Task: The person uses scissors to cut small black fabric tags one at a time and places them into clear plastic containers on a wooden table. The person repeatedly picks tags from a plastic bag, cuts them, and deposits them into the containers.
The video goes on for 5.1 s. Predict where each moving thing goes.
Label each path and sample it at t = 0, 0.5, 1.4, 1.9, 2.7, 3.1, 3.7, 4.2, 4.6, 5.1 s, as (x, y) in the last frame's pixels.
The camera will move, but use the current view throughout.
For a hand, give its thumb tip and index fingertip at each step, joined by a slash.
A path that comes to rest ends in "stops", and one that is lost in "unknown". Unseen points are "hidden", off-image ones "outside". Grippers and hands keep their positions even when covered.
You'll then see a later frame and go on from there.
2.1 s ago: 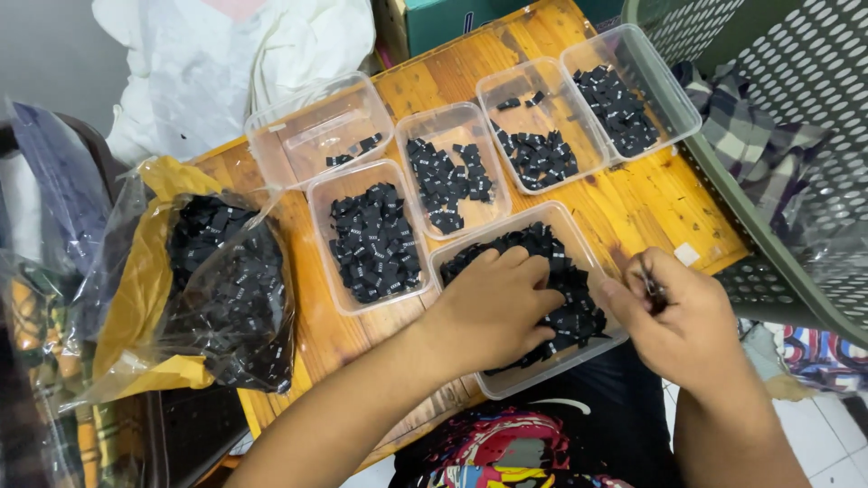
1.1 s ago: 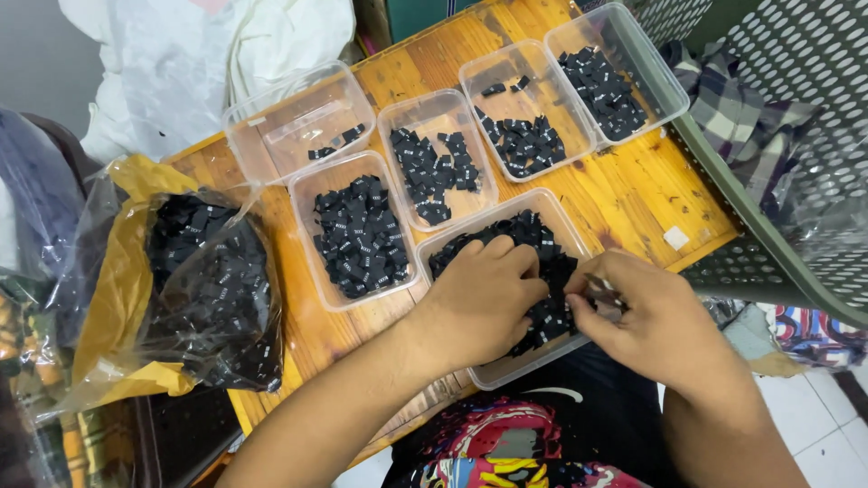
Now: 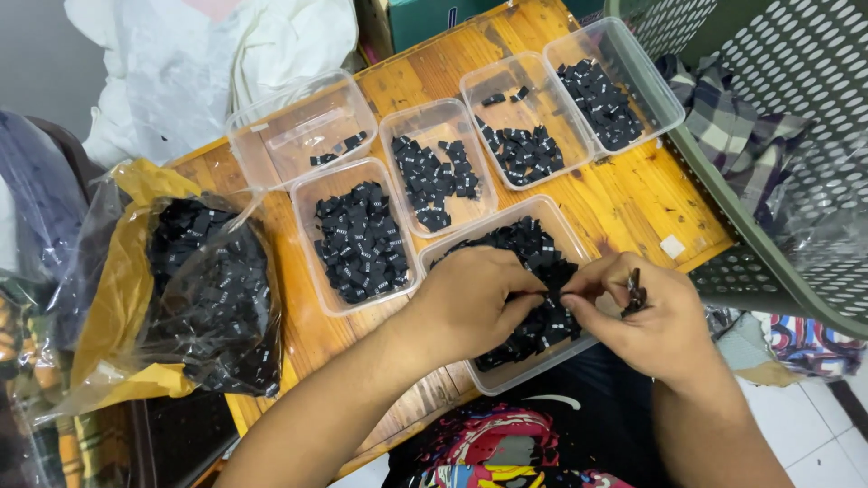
small black thread snips: (635, 293) (638, 278) (633, 278) (632, 276) (622, 355) (653, 299) (643, 297) (604, 281) (586, 289) (579, 294)
small stack of black fabric tags: (553, 294) (571, 281) (568, 280) (565, 277) (553, 291) (574, 286) (564, 281) (548, 275) (566, 278) (572, 279)
left hand: (538, 300)/(545, 291) (499, 311)/(505, 326) (497, 306)/(503, 317) (483, 298)/(497, 307) (536, 284)/(544, 258) (536, 289)/(555, 255) (558, 298)/(562, 258) (543, 277)/(542, 275) (553, 278)/(564, 270) (560, 287)/(565, 277)
right hand: (569, 301)/(627, 307) (576, 287)/(626, 298) (570, 287)/(623, 296) (570, 286)/(622, 298) (560, 304)/(608, 343) (591, 285)/(620, 313) (575, 296)/(601, 280) (609, 297)/(591, 278) (595, 307)/(572, 313) (590, 311)/(572, 316)

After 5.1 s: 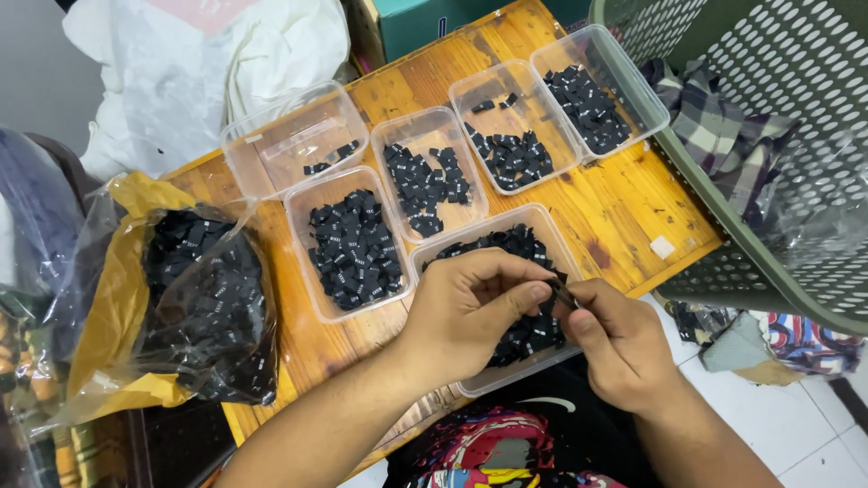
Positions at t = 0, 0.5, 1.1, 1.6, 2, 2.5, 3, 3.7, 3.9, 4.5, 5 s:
small black thread snips: (567, 296) (565, 296) (565, 295) (567, 294) (598, 279) (631, 283) (615, 285) (605, 289) (606, 288) (606, 286) (586, 306)
small stack of black fabric tags: (557, 281) (558, 281) (558, 282) (559, 283) (558, 283) (581, 281) (570, 284) (562, 287) (561, 285) (563, 283) (552, 304)
left hand: (546, 289)/(551, 280) (547, 290)/(552, 280) (548, 291)/(552, 282) (551, 293)/(553, 285) (545, 286)/(552, 271) (484, 298)/(495, 297) (470, 334)/(496, 346) (492, 316)/(503, 324) (487, 346)/(496, 358) (483, 333)/(512, 331) (515, 294)/(517, 277)
right hand: (577, 312)/(561, 318) (575, 310)/(563, 323) (577, 309)/(560, 320) (579, 303)/(565, 317) (549, 296)/(554, 273) (578, 287)/(594, 290) (570, 292)/(583, 289) (563, 295)/(573, 292) (563, 294)/(572, 290) (564, 294)/(576, 291) (555, 314)/(564, 308)

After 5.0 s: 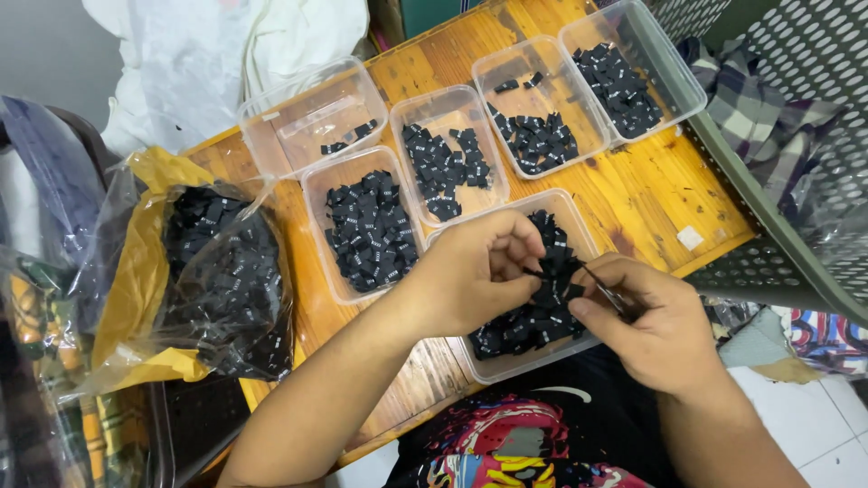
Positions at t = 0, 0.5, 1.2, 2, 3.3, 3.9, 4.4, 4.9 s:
small black thread snips: (610, 294) (605, 274) (617, 273) (615, 279) (615, 276) (619, 264) (615, 260) (616, 272)
small stack of black fabric tags: (574, 291) (563, 280) (587, 275) (586, 288) (585, 284) (584, 272) (582, 266) (572, 267)
left hand: (536, 280)/(539, 262) (548, 285)/(555, 259) (498, 313)/(493, 320) (523, 296)/(508, 303) (506, 297)/(502, 296) (538, 287)/(541, 276) (553, 276)/(549, 243) (569, 274)/(577, 265)
right hand: (577, 302)/(586, 296) (569, 293)/(575, 275) (586, 282)/(593, 275) (584, 296)/(589, 292) (582, 293)/(582, 287) (585, 288)/(592, 265) (581, 279)/(589, 264) (574, 283)/(586, 252)

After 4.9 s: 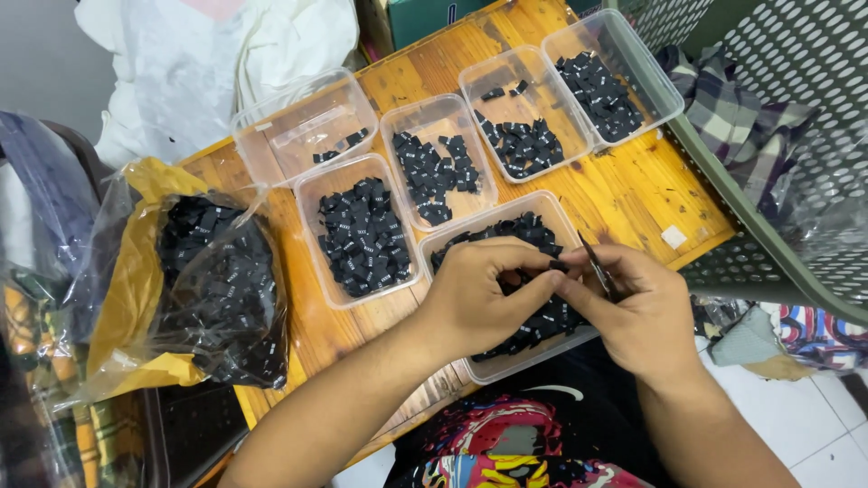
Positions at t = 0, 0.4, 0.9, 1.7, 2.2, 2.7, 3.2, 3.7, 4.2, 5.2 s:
small black thread snips: (599, 270) (616, 270) (577, 286) (579, 286) (574, 288) (578, 287) (588, 285) (582, 281) (585, 283) (580, 262)
small stack of black fabric tags: (557, 266) (555, 259) (556, 274) (559, 277) (556, 279) (557, 279) (568, 290) (567, 288) (566, 288) hidden
left hand: (554, 272)/(561, 263) (546, 262)/(559, 264) (549, 273)/(558, 282) (550, 279)/(560, 287) (549, 282)/(557, 291) (548, 279)/(557, 288) (563, 292)/(571, 300) (561, 291)/(569, 297) (559, 291)/(571, 294) (357, 239)/(363, 208)
right hand: (560, 282)/(570, 252) (577, 279)/(583, 242) (586, 290)/(570, 278) (587, 287)/(561, 277) (585, 287)/(558, 280) (589, 287)/(565, 277) (604, 286)/(575, 282) (602, 281)/(573, 277) (608, 281)/(577, 274) (596, 270)/(567, 251)

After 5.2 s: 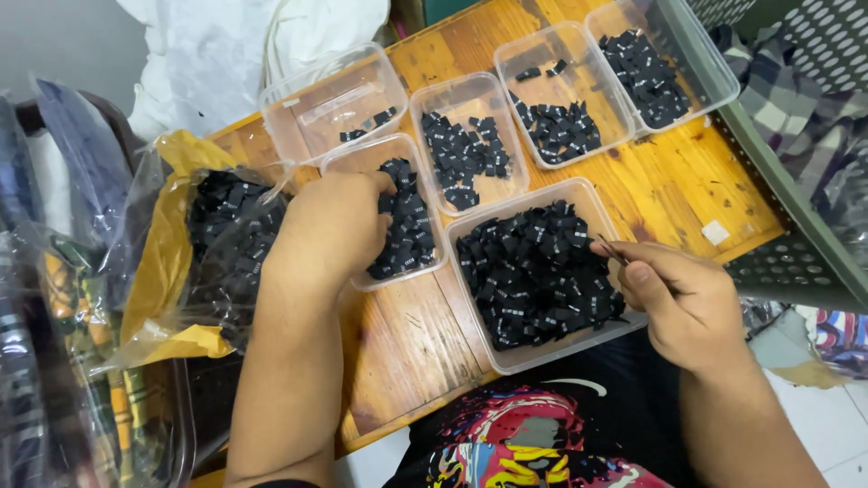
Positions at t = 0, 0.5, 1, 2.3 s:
small black thread snips: (617, 255) (613, 260) (609, 260) (656, 272)
left hand: (384, 221)/(390, 190) (491, 280)/(512, 289) (491, 279)/(499, 295) (575, 300)/(603, 227)
right hand: (634, 265)/(603, 243) (625, 266)/(600, 249) (622, 267)/(596, 247) (593, 292)/(647, 294)

